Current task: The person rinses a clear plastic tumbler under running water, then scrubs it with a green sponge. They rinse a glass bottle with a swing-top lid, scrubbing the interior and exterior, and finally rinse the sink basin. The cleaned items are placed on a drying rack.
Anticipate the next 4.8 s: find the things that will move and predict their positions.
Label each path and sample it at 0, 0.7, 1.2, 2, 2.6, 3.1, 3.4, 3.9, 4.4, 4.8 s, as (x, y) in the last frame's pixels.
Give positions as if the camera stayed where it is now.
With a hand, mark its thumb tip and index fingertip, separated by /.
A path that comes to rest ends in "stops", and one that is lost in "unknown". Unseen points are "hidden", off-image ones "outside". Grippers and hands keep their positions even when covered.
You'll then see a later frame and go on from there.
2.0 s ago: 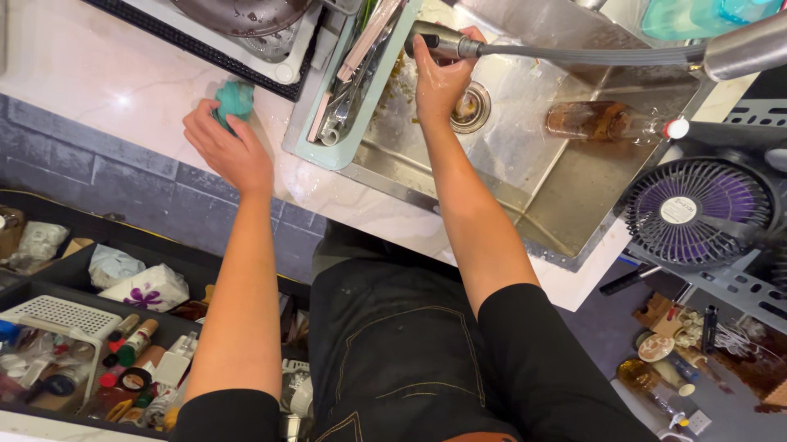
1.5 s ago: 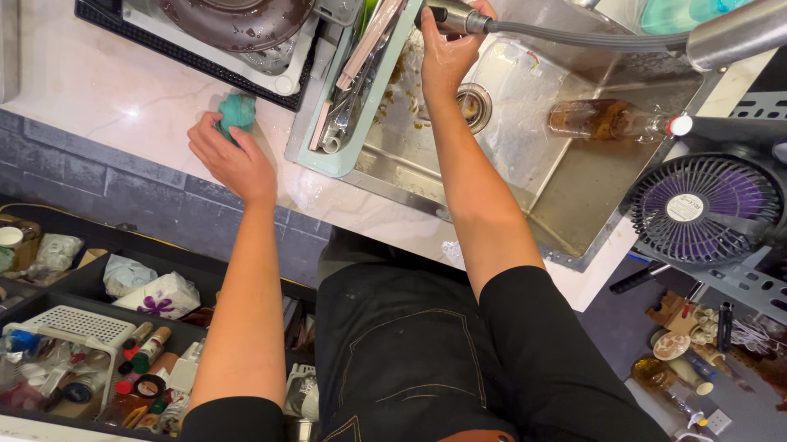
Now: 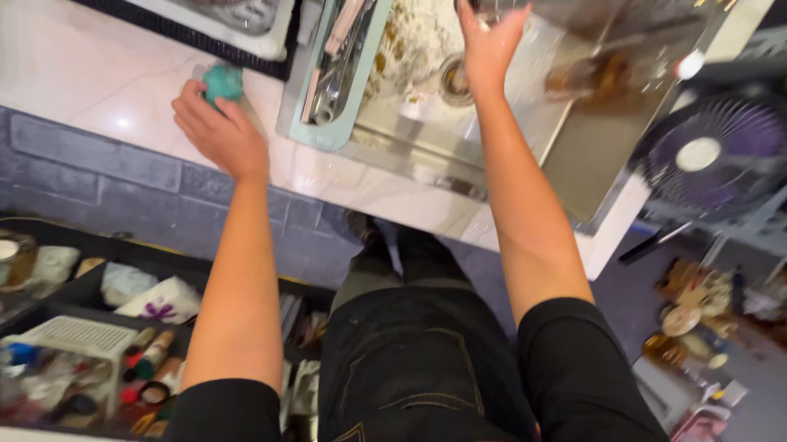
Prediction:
green scrubbing cloth: (223, 83) (201, 90) (211, 92) (217, 90) (193, 83) (165, 92) (199, 105) (199, 98) (185, 71) (202, 67)
steel pull-out faucet spray head: (492, 6) (612, 34) (612, 34) (608, 9) (612, 21) stops
left hand: (219, 94)/(201, 77) (213, 98)/(200, 86) (218, 106)/(202, 92) (216, 110)/(197, 93) (217, 117)/(197, 100) (219, 123)/(198, 103) (222, 114)/(206, 108) (216, 113)/(190, 101) (209, 116)/(187, 95) (210, 112)/(191, 93)
right hand: outside (471, 133)/(476, 112) (447, 130)/(440, 99) (596, 13)/outside (432, 75)/(430, 71) (378, 70)/(381, 64) (371, 133)/(361, 125) (379, 138)/(363, 122) (411, 144)/(391, 131) (462, 112)/(453, 85)

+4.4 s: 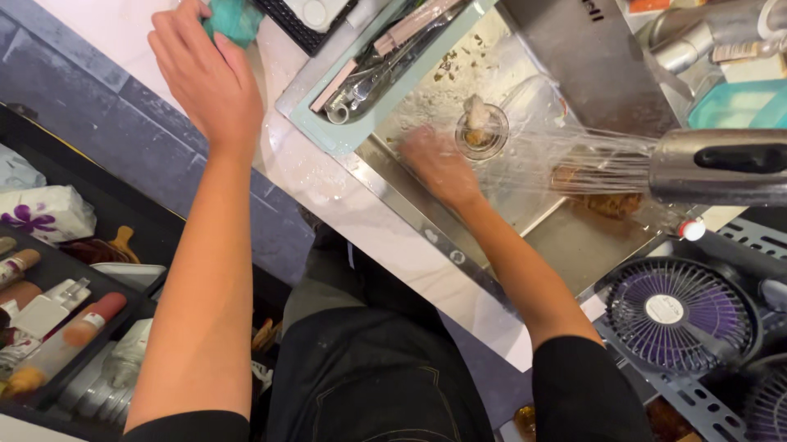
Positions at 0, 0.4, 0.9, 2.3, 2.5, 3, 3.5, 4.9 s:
green scrubbing cloth: (232, 20) (242, 25) (263, 14) (301, 89) stops
glass swing-top bottle: (615, 200) (615, 200) (615, 200) (615, 200) (615, 200) (668, 243) (655, 238) (681, 239)
left hand: (221, 55)/(205, 20) (225, 51)/(210, 19) (235, 41)/(219, 9) (269, 144)/(234, 116) (341, 234)/(322, 205) (407, 256)/(415, 223) (386, 206)/(400, 172) (386, 170)/(402, 149)
right hand: (422, 167)/(407, 145) (483, 156)/(486, 127) (452, 126)/(460, 101) (759, 107)/(756, 95) (663, 193)/(709, 184) (664, 203)/(663, 200) (680, 207)/(671, 213) (672, 212)/(686, 221)

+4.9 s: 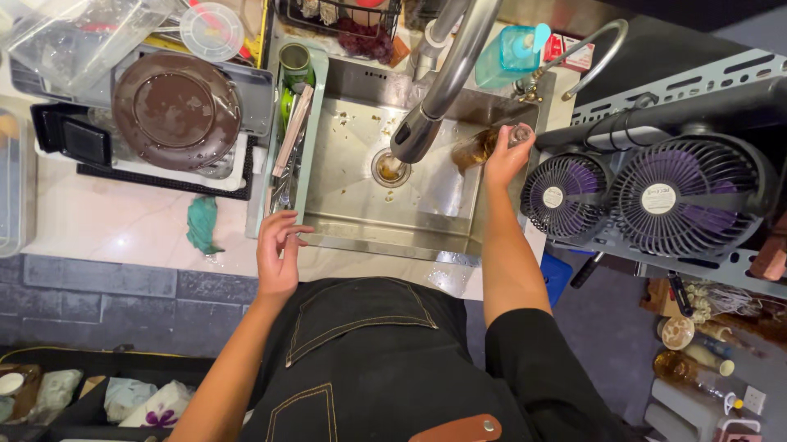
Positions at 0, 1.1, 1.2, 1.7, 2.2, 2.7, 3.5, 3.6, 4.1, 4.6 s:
glass swing-top bottle: (484, 146) (433, 200) (436, 204) (442, 206) (448, 215) (422, 224) (471, 189) (478, 186) (477, 170) (471, 177)
left hand: (294, 235)/(293, 217) (340, 229)/(344, 218) (340, 229)/(344, 218) (342, 232)/(345, 221) (349, 237)/(352, 226) (424, 259)/(420, 202) (479, 213)/(478, 162) (465, 195)/(458, 156) (366, 200)/(365, 183) (373, 198)/(372, 181)
right hand: (506, 129)/(520, 126) (478, 194)/(456, 192) (480, 194)/(457, 192) (477, 196)/(458, 192) (469, 196)/(454, 192) (450, 196)/(433, 197) (437, 204)/(487, 172) (443, 201)/(499, 171) (456, 182)/(514, 160) (447, 189)/(504, 163)

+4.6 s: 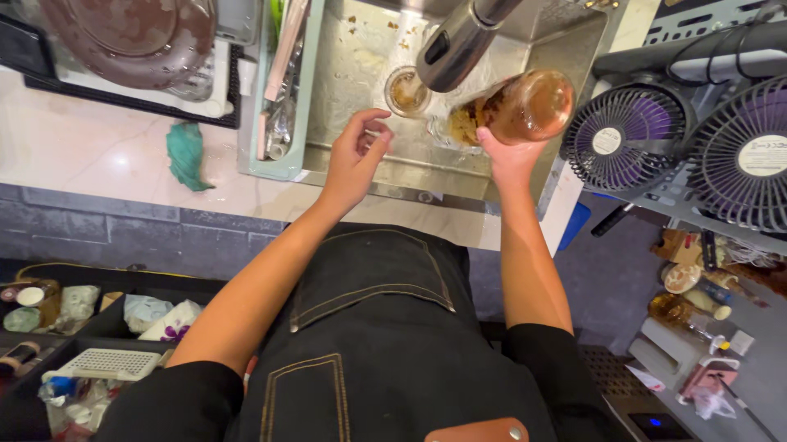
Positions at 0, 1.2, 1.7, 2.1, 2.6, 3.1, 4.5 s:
glass swing-top bottle: (513, 110) (605, 86) (618, 90) (610, 84) (603, 76) (614, 71) (431, 185)
left hand: (388, 135)/(388, 112) (408, 144)/(411, 124) (489, 127)/(494, 103) (483, 134)/(470, 104) (482, 134)/(468, 101) (482, 136)/(470, 100) (437, 114)/(463, 133)
right hand: (481, 125)/(559, 93) (561, 119)/(626, 64) (600, 121)/(680, 70) (599, 108)/(680, 62) (596, 102)/(670, 48) (598, 103)/(679, 43) (418, 204)/(410, 203)

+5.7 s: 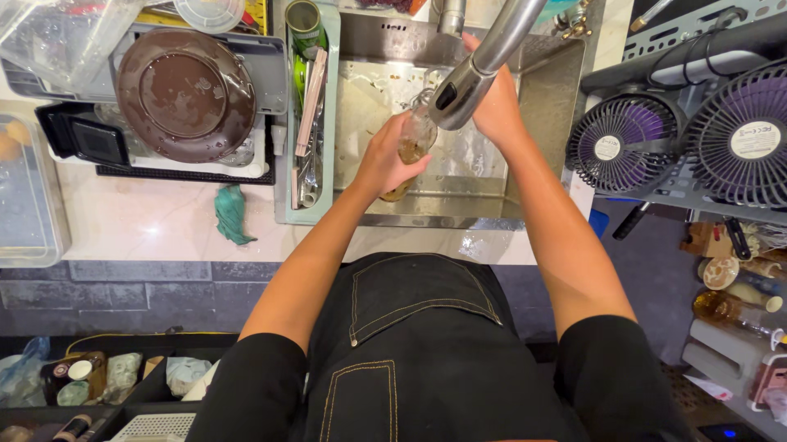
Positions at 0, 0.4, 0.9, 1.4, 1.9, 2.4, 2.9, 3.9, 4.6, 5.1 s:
steel pull-out faucet spray head: (460, 95) (452, 82) (448, 82) (445, 90) stops
glass swing-top bottle: (411, 145) (413, 136) stops
left hand: (428, 157)/(411, 112) (428, 158)/(409, 122) (428, 156)/(408, 117) (428, 153)/(408, 119) (429, 153)/(411, 118) (429, 149)/(411, 113) (427, 141)/(407, 107) (427, 144)/(405, 111) (430, 146)/(410, 115) (422, 154)/(405, 123)
right hand: (461, 71)/(467, 35) (445, 77)/(492, 23) (442, 75)/(482, 32) (507, 103)/(494, 59) (472, 164)/(464, 157) outside outside/(645, 441) outside (502, 95)/(492, 95) (429, 107)/(429, 88)

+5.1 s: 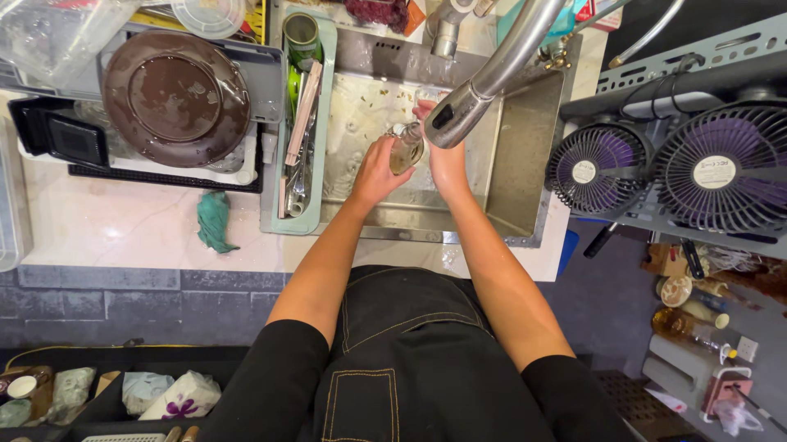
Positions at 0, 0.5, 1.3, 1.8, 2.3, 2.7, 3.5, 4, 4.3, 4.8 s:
glass swing-top bottle: (406, 149) (409, 149) (406, 145) (405, 143) (407, 144) (406, 144) (405, 145) (406, 144) (399, 150) (395, 163)
left hand: (412, 170)/(397, 140) (423, 166)/(411, 124) (421, 157)/(404, 121) (419, 156)/(404, 121) (419, 157)/(404, 119) (418, 157)/(402, 119) (419, 158)/(404, 118) (419, 158)/(405, 117) (393, 141)/(389, 132) (457, 105)/(473, 74)
right hand: (424, 128)/(424, 109) (405, 127)/(415, 125) (407, 116)/(413, 114) (407, 114)/(412, 113) (408, 113)/(415, 111) (406, 113)/(414, 113) (406, 113)/(412, 113) (407, 110)/(415, 109) (407, 112)/(415, 113) (408, 115)/(423, 98)

